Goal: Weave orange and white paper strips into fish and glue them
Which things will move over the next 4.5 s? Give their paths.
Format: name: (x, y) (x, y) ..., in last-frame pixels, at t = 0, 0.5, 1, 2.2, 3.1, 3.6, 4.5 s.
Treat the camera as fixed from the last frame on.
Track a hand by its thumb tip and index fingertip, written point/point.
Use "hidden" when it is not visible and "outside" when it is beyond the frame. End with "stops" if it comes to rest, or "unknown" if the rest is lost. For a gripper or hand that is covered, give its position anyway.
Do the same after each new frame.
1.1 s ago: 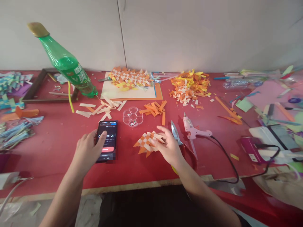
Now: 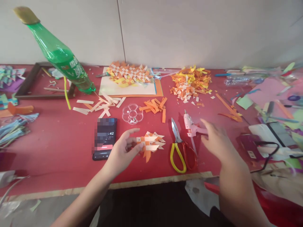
pink hot glue gun: (190, 126) (206, 122) (173, 148) (174, 147) (172, 151) (173, 151) (182, 144)
orange and white woven paper fish: (145, 141) (140, 136) (137, 135) stops
left hand: (143, 143)/(140, 134) (143, 139)/(138, 135) (142, 136)/(137, 132) (143, 139)/(142, 139) (141, 138)/(139, 141) (143, 139)/(141, 141) (141, 138)/(138, 140)
right hand: (202, 133)/(197, 120) (199, 128)/(199, 125) (173, 151)/(169, 148) (176, 148)/(176, 151) (173, 150)/(172, 154) (174, 150)/(174, 155) (183, 144)/(184, 148)

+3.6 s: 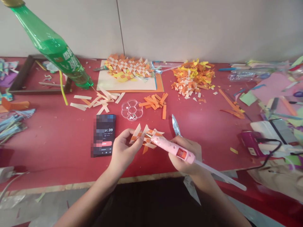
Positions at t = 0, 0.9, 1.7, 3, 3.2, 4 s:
pink hot glue gun: (173, 149) (182, 142) (197, 125) stops
orange and white woven paper fish: (138, 136) (137, 134) (130, 129) (135, 133) (136, 133) (138, 137)
orange and white woven paper fish: (149, 141) (149, 141) (149, 141) (150, 135) stops
left hand: (143, 136)/(140, 138) (140, 135)/(138, 137) (134, 130)/(132, 130) (141, 135)/(137, 131) (142, 137)/(137, 131) (146, 139)/(141, 140)
right hand: (174, 147)/(174, 152) (183, 141)/(185, 145) (163, 132)/(165, 130) (155, 136)/(158, 122) stops

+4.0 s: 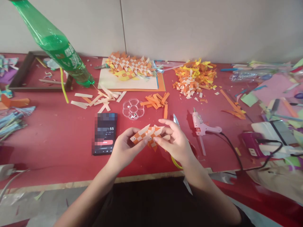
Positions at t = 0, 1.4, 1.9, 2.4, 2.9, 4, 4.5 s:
orange and white woven paper fish: (140, 136) (140, 143) (142, 166) (141, 164) (138, 143) (132, 129) (126, 131)
orange and white woven paper fish: (154, 133) (160, 139) (161, 158) (160, 157) (158, 143) (146, 134) (139, 132)
left hand: (147, 138)/(142, 139) (146, 145)/(146, 143) (149, 165)/(152, 159) (149, 162)/(150, 157) (145, 145)/(145, 145) (146, 137)/(146, 136) (142, 136)/(140, 133)
right hand: (155, 137)/(159, 122) (155, 145)/(158, 129) (160, 159)/(161, 157) (159, 158)/(157, 154) (160, 151)/(167, 128) (165, 136)/(166, 126) (208, 131)/(205, 125)

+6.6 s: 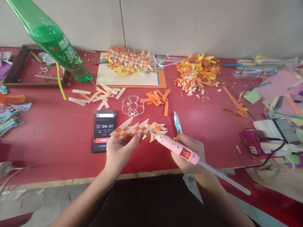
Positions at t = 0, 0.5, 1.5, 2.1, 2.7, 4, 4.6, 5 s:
pink hot glue gun: (177, 148) (182, 143) (175, 148) (175, 148) (201, 125) stops
orange and white woven paper fish: (121, 132) (120, 131) (120, 131) (119, 130) (126, 127) (120, 115) (126, 116) (125, 119)
orange and white woven paper fish: (137, 130) (136, 130) (136, 129) (135, 128) (139, 131) (133, 122) (138, 126) (137, 129)
left hand: (140, 133)/(140, 134) (138, 133)/(137, 132) (139, 133)/(139, 133) (137, 132)/(136, 129) (142, 134)/(138, 132) (135, 127)/(128, 130) (140, 131)/(132, 132) (147, 137)/(135, 127)
right hand: (178, 147)/(180, 151) (180, 143)/(181, 147) (176, 147)/(179, 152) (175, 146)/(181, 153) (213, 131)/(206, 122) (155, 136)/(164, 125) (151, 138)/(160, 122) (152, 139)/(159, 123)

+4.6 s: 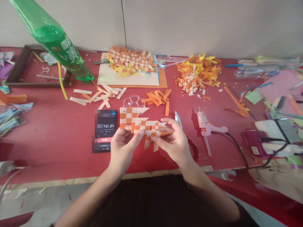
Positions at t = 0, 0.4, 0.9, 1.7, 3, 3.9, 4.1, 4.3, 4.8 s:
orange and white woven paper fish: (128, 116) (127, 118) (123, 125) (124, 124) (124, 136) (127, 120) (133, 108) (128, 112) (123, 112)
orange and white woven paper fish: (139, 125) (139, 128) (138, 132) (137, 130) (139, 133) (140, 128) (145, 121) (139, 124) (132, 122)
orange and white woven paper fish: (154, 131) (156, 133) (156, 137) (154, 134) (154, 135) (153, 136) (158, 131) (152, 133) (143, 134)
left hand: (142, 131)/(134, 132) (148, 137)/(136, 127) (152, 138)/(147, 133) (149, 135)/(146, 136) (147, 136)/(146, 130) (143, 134)/(144, 131) (145, 138)/(142, 125) (146, 134)/(145, 135) (141, 130)/(139, 132)
right hand: (152, 138)/(162, 122) (154, 139)/(160, 123) (155, 140)/(155, 141) (153, 137)/(151, 136) (156, 137)/(152, 136) (155, 141)/(151, 141) (156, 136)/(156, 132) (150, 138)/(150, 135) (158, 129)/(158, 122)

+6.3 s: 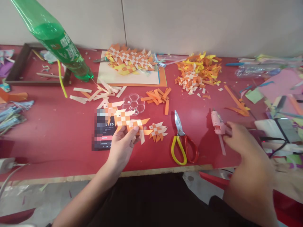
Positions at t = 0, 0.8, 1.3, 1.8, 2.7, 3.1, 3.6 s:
pink hot glue gun: (218, 124) (177, 145) (167, 149) (163, 151) (163, 148) stops
orange and white woven paper fish: (111, 111) (104, 112) (97, 118) (100, 116) (95, 117) (94, 116) (91, 116)
orange and white woven paper fish: (123, 118) (118, 119) (113, 122) stops
orange and white woven paper fish: (136, 126) (134, 125) (131, 125) stops
left hand: (138, 127)/(134, 126) (137, 126)/(134, 129) (136, 125)/(130, 125) (134, 125)/(127, 132) (135, 127)/(131, 122) stops
right hand: (225, 132)/(223, 125) (172, 149)/(169, 148) (168, 152)/(163, 152) (165, 152)/(158, 150) (164, 152)/(160, 150) (164, 151)/(164, 155) (164, 150)/(165, 156)

